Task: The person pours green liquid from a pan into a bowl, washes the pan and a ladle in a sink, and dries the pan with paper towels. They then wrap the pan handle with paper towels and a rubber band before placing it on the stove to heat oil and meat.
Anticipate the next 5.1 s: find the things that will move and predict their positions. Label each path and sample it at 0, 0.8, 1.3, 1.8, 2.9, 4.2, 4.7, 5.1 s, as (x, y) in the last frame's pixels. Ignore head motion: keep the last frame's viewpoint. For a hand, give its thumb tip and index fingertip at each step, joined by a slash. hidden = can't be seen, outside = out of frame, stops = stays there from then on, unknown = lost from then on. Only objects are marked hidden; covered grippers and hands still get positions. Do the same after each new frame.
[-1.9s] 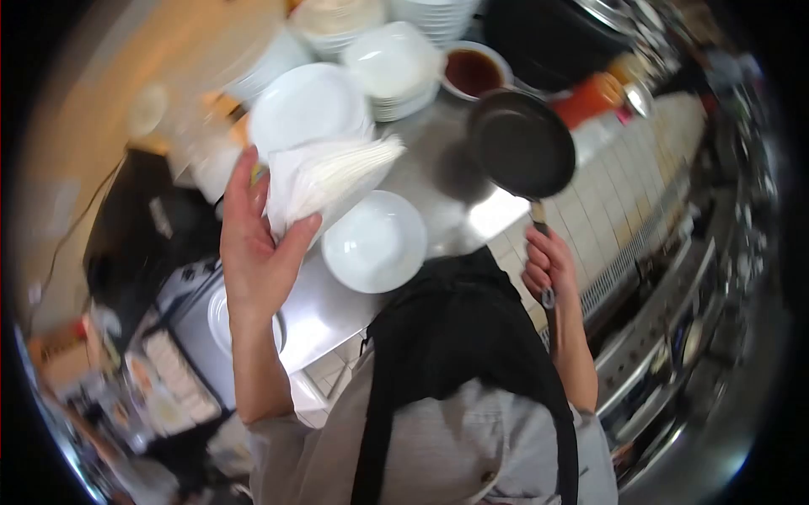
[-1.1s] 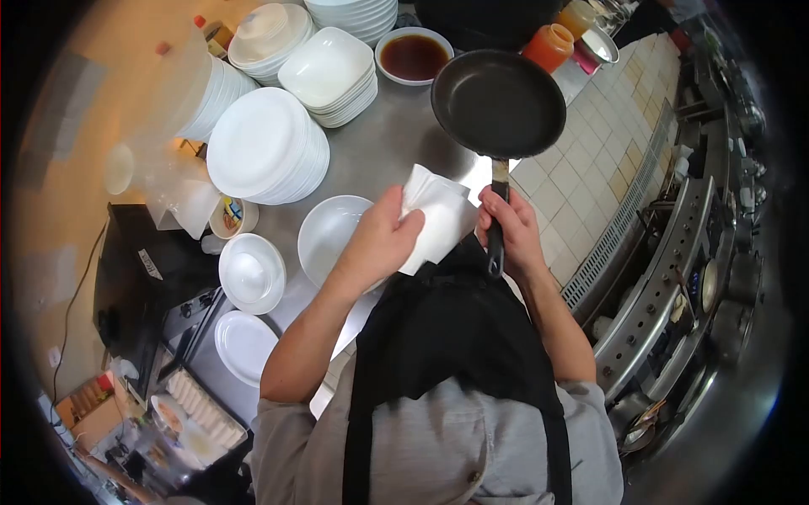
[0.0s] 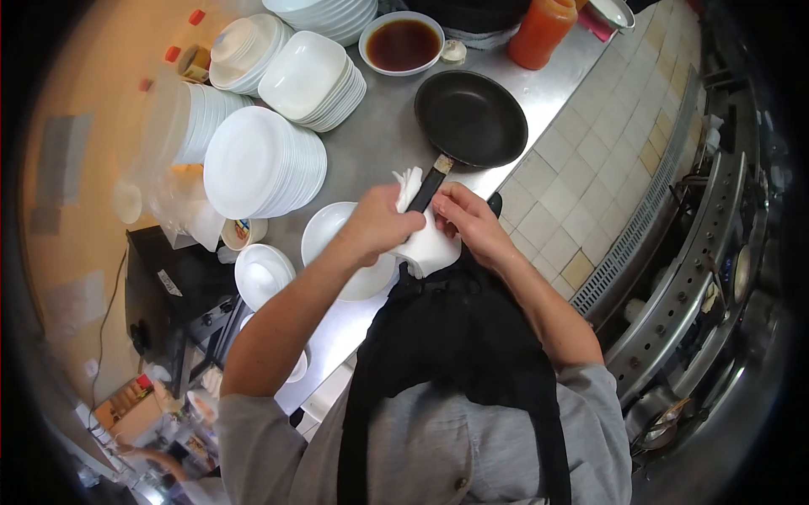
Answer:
small black frying pan: (470, 120) (472, 113) (475, 112) (477, 111) (473, 115) (505, 126) (613, 175) (576, 224)
bunch of white paper towels: (426, 235) (428, 223) (416, 197) (429, 192) (400, 190) (431, 200) (499, 201) (548, 248)
left hand: (420, 221)/(422, 204) (408, 204)/(407, 180) (405, 205)/(413, 186) (409, 196)/(415, 179) (467, 291)/(495, 266) (430, 233)/(416, 224) (498, 248)/(493, 228) (506, 254)/(502, 243)
right hand: (436, 200)/(428, 203) (436, 198)/(429, 199) (465, 184)/(436, 181) (437, 192)/(425, 182) (419, 180)/(405, 178) (431, 200)/(430, 224) (499, 265)/(489, 165) (527, 265)/(531, 250)

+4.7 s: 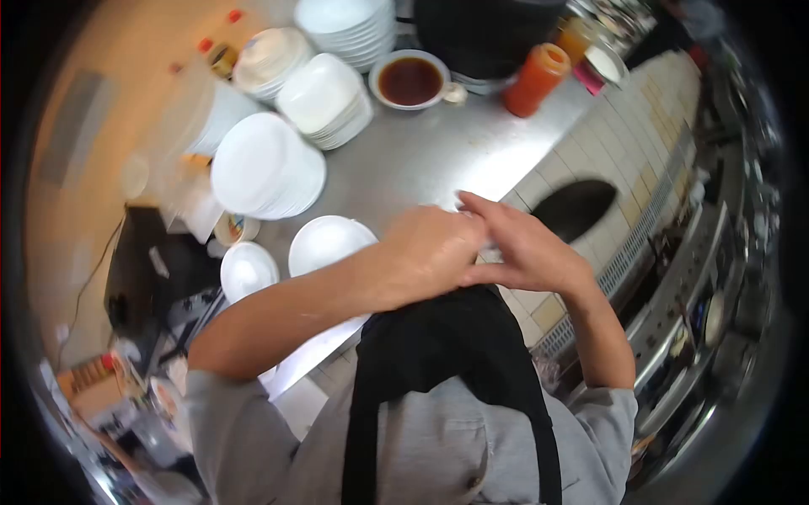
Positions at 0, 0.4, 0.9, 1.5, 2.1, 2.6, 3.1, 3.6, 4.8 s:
small black frying pan: (571, 210) (538, 251) (504, 289) (467, 299) (452, 300) (447, 293) (559, 311) (672, 314) (667, 299)
bunch of white paper towels: (473, 225) (511, 269) (530, 225) (515, 220) (503, 217) (465, 223) (599, 233) (696, 265) (676, 200)
orange rubber band: hidden hidden hidden hidden (205, 224) (302, 216) (561, 216) (663, 251) (706, 237)
left hand: (468, 265)/(465, 248) (474, 269)/(472, 260) (214, 234)/(215, 231) (228, 228)/(225, 224) (200, 227)/(201, 224) (390, 216)/(393, 211) (559, 201)/(561, 203) (668, 232)/(658, 247) (698, 246)/(698, 247)
right hand: (467, 278)/(468, 194) (492, 284)/(498, 273) (511, 246)/(514, 247) (488, 242)/(493, 238) (474, 242)/(481, 236) (439, 259)/(437, 246) (583, 252)/(568, 234) (691, 282)/(676, 269) (668, 220)/(660, 217)

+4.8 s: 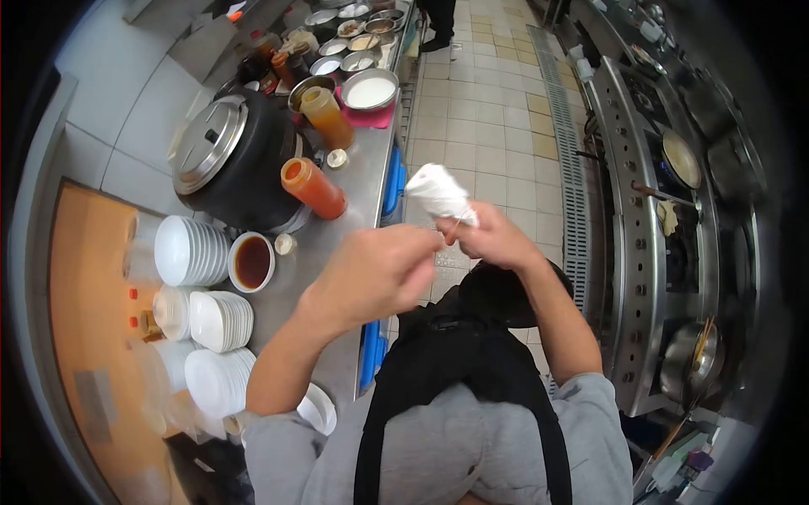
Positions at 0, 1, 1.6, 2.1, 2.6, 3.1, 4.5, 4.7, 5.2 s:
small black frying pan: (516, 290) (449, 266) (451, 287) (483, 270) (505, 269) (583, 210) (626, 66) (640, 56) (657, 56)
bunch of white paper towels: (441, 194) (493, 182) (455, 202) (377, 260) (377, 250) hidden (574, 56) (589, 47) (629, 53)
orange rubber band: (451, 231) (415, 242) (420, 292) (331, 250) (356, 225) hidden hidden hidden hidden
left hand: (437, 261)/(446, 255) (336, 263)/(367, 216) (386, 371)/(411, 333) (320, 297)/(352, 224) (364, 290)/(371, 202) (485, 184)/(491, 169) (568, 58)/(566, 58) (592, 54)/(588, 56) (628, 61)/(627, 60)
right hand: (441, 229)/(439, 227) (490, 218)/(463, 199) (445, 236)/(438, 229) (393, 286)/(377, 266) (398, 276)/(389, 259) (483, 202)/(483, 194) (671, 76)/(667, 74) (682, 144)/(677, 141) (673, 176)/(669, 175)

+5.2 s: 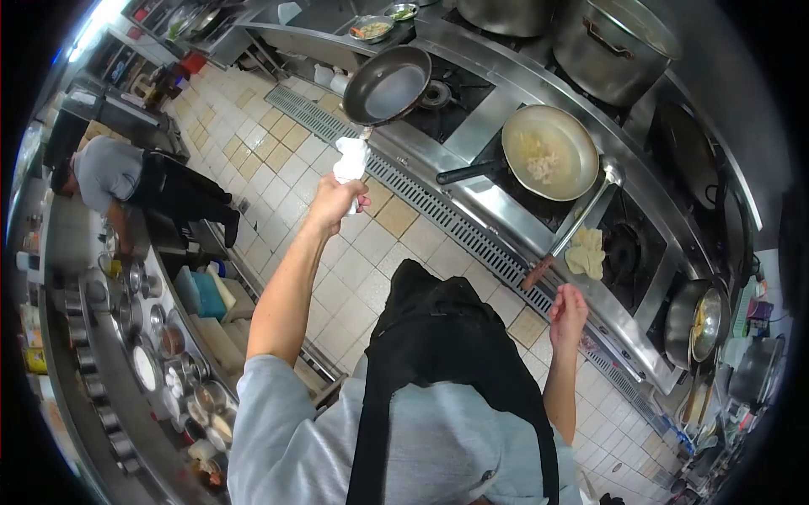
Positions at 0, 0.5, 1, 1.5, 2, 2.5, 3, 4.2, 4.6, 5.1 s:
small black frying pan: (387, 86) (425, 69) (431, 69) (428, 74) (422, 76) (420, 83) (422, 86) (430, 74) (431, 75) (434, 80)
bunch of white paper towels: (350, 163) (403, 111) (407, 107) (401, 119) (395, 121) (390, 124) (390, 126) (399, 115) (396, 121) (395, 129)
left hand: (364, 188)/(361, 182) (407, 127)/(408, 126) (406, 118)/(407, 96) (402, 129)/(394, 122) (398, 121)/(398, 133) (387, 120)/(389, 135) (389, 117)/(389, 125) (410, 106)/(407, 118) (404, 72)/(405, 69) (424, 70)/(425, 64)
right hand: (569, 285)/(562, 289) (541, 272)/(534, 278) (488, 248)/(480, 256) (485, 206)/(478, 216) (409, 107)/(409, 119) (418, 97)/(414, 109) (416, 104)/(411, 113) (542, 241)/(532, 242) (539, 277)/(536, 278) (524, 296)/(519, 298)

